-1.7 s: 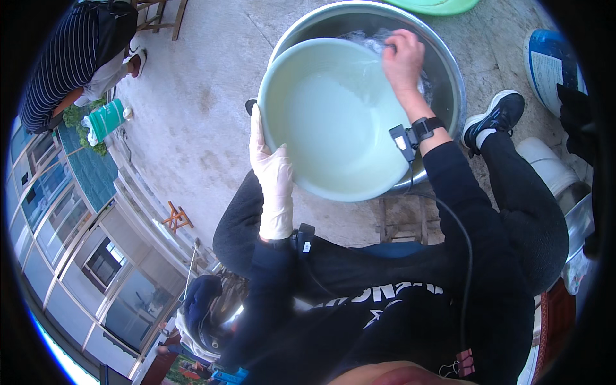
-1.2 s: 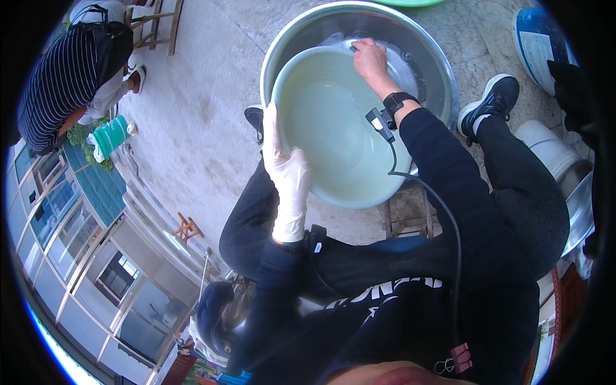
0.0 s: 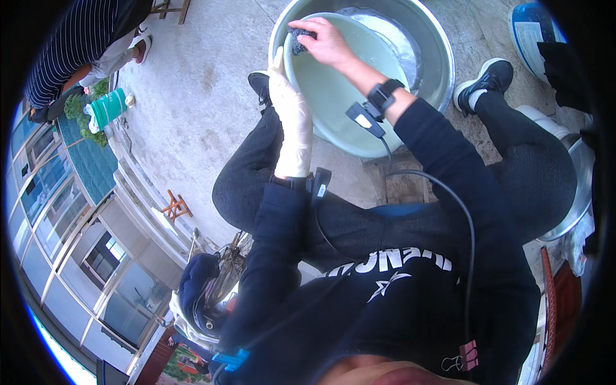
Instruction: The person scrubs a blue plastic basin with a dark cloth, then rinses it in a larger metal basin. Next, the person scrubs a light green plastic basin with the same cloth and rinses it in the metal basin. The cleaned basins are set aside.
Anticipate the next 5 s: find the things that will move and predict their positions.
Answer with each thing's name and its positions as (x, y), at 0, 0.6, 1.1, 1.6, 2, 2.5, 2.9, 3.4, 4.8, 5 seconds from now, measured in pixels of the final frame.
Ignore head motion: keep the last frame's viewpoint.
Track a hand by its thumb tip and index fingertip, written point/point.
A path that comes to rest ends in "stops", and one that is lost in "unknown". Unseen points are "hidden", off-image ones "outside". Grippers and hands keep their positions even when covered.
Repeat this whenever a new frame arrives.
light green plastic basin: (346, 87) (352, 88) (360, 97) (366, 95) (329, 71) (310, 66) (313, 62) (329, 65) stops
dark steel wool scrubber: (301, 40) hidden hidden hidden hidden (391, 56) hidden hidden hidden hidden
left hand: (279, 71)/(277, 51) (299, 63)/(284, 49) (301, 69)/(296, 54) (353, 99)/(343, 93) (278, 74)/(288, 82) (256, 74)/(268, 80) (264, 62)/(278, 73) (284, 65)/(291, 72) stops
right hand: (302, 38)/(293, 26) (373, 126)/(364, 127) (376, 135)/(372, 126) (376, 33)/(371, 30) (405, 22)/(409, 22) (386, 61)/(386, 52) (320, 48)/(315, 39) (325, 38)/(324, 36) (354, 28)/(356, 26) (351, 30)/(354, 28)

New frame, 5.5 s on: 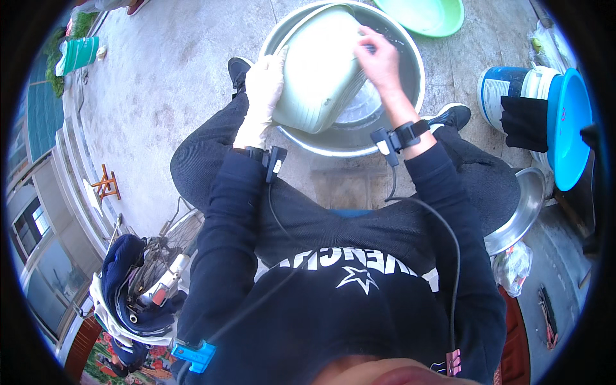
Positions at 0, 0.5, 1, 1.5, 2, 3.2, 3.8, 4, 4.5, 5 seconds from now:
dark steel wool scrubber: (372, 48) hidden hidden hidden hidden (315, 80) (344, 34) (300, 81) (311, 53) (347, 28)
left hand: (285, 53)/(285, 65) (287, 53)/(286, 67) (281, 49)/(281, 62) (282, 52)/(282, 64) (256, 60)/(261, 61) (294, 45)/(296, 54) (292, 57)/(287, 38) (290, 56)/(283, 37) (276, 64)/(272, 46) (274, 69)/(270, 53)
right hand: (355, 43)/(357, 44) (365, 41)/(366, 41) (322, 71)/(324, 69) (306, 89)/(307, 85) (303, 107)/(300, 106) (334, 82)/(326, 69) (335, 48)/(332, 36) (312, 68)/(303, 61) (318, 64)/(312, 50) (330, 40)/(331, 24)

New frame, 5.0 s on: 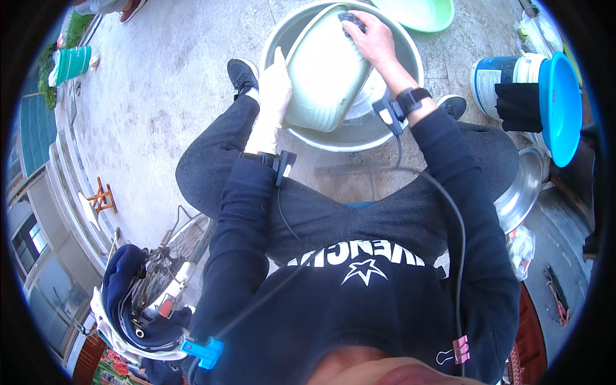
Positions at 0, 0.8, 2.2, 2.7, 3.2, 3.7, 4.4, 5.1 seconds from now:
light green plastic basin: (327, 67) (332, 68) (320, 66) (314, 61) (313, 65) (312, 63) (327, 67) (331, 70)
dark steel wool scrubber: (351, 24) (352, 13) hidden (372, 77) (343, 23) (335, 31) (339, 40) (374, 37)
left hand: (280, 65)/(275, 51) (283, 70)/(276, 52) (271, 52)/(282, 68) (256, 46)/(270, 61) (258, 46)/(269, 62) (257, 46)/(267, 60) (288, 48)/(290, 62) (284, 49)/(283, 48)
right hand: (336, 35)/(336, 20) (343, 13)/outside (383, 51)/(389, 55) (367, 79)/(375, 74) (333, 37)/(338, 27) (332, 40)/(333, 30) (342, 49)/(339, 42) (375, 37)/(375, 31)

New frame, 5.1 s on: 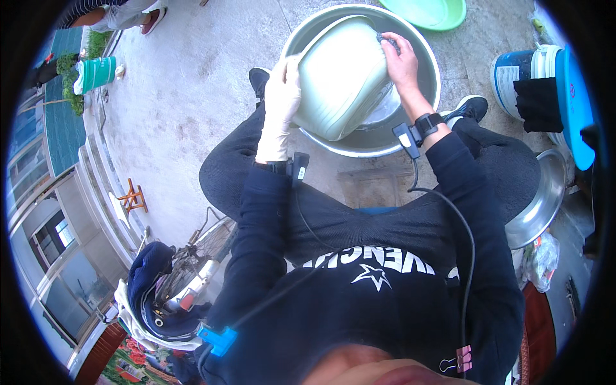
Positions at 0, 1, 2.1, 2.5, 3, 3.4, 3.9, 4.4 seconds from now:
light green plastic basin: (342, 77) (323, 66) (327, 67) (323, 67) (327, 71) (332, 69) (330, 66) (327, 73)
dark steel wool scrubber: (384, 40) (393, 95) (324, 54) (333, 41) (342, 44) (349, 47) (383, 43) (381, 52)
left hand: (294, 61)/(294, 59) (261, 63)/(279, 77) (271, 61)/(283, 70) (263, 63)/(278, 72) (262, 65)/(275, 69) (268, 62)/(282, 70) (268, 65)/(274, 64) (265, 55)/(272, 63)
right hand: (385, 40)/(385, 34) (384, 109)/(385, 96) (337, 53)/(327, 46) (345, 47)/(340, 37) (384, 100)/(384, 100) (349, 52)/(351, 38) (377, 48)/(383, 36) (380, 49)/(377, 44)

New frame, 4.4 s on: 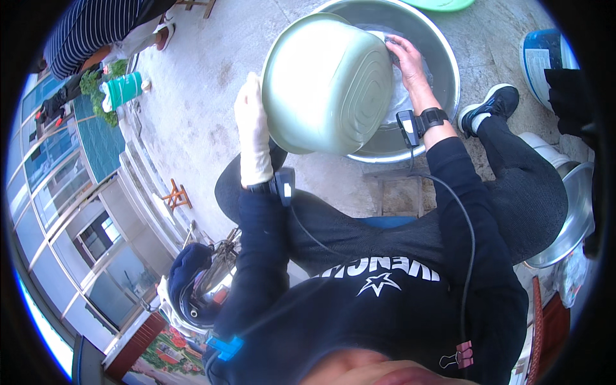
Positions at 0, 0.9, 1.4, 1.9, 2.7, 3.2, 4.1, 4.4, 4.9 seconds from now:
light green plastic basin: (326, 84) (325, 67) (327, 66) (324, 69) (325, 72) (325, 75) (359, 85) (351, 87) (350, 94)
dark steel wool scrubber: (391, 45) (362, 68) (336, 94) (356, 91) (311, 52) (308, 40) hidden hidden hidden
left hand: (257, 79)/(269, 83) (276, 44)/(290, 53) (277, 45)/(291, 57) (275, 48)/(290, 58) (268, 60)/(292, 62) (274, 74)/(290, 72) (277, 85)/(291, 82) (280, 86)/(298, 92) (293, 87)/(308, 100)
right hand: (388, 42)/(386, 36) (361, 79)/(357, 62) (331, 100)/(331, 86) (348, 94)/(355, 73) (311, 61)/(306, 45) (305, 49)/(300, 35) (295, 93)/(287, 86) (345, 20)/(344, 12) (323, 41)/(314, 33)

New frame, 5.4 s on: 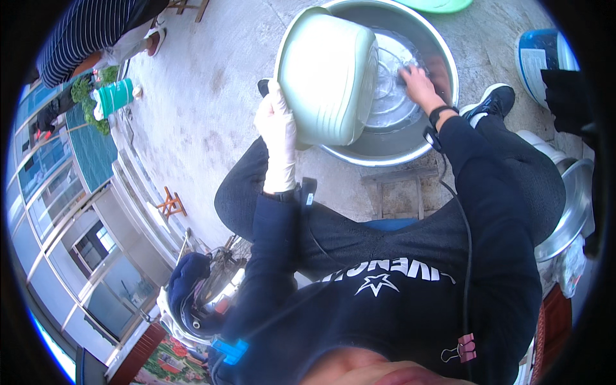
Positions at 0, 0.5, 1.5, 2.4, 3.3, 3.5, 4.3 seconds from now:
light green plastic basin: (325, 77) (338, 68) (337, 73) (327, 77) (325, 78) (325, 79) (330, 75)
dark steel wool scrubber: (404, 75) (401, 54) (322, 58) (323, 93) (335, 114) (346, 59) (316, 91)
left hand: (275, 88)/(289, 105) (298, 44)/(308, 58) (279, 57)/(301, 58) (281, 60)/(296, 78) (272, 59)/(288, 73) (277, 61)/(293, 74) (284, 65)/(301, 76)
right hand: (407, 86)/(402, 73) (395, 67)/(403, 45) (314, 69)/(320, 37) (320, 101)/(322, 75) (328, 125)/(327, 98) (336, 79)/(347, 49) (315, 99)/(317, 70)

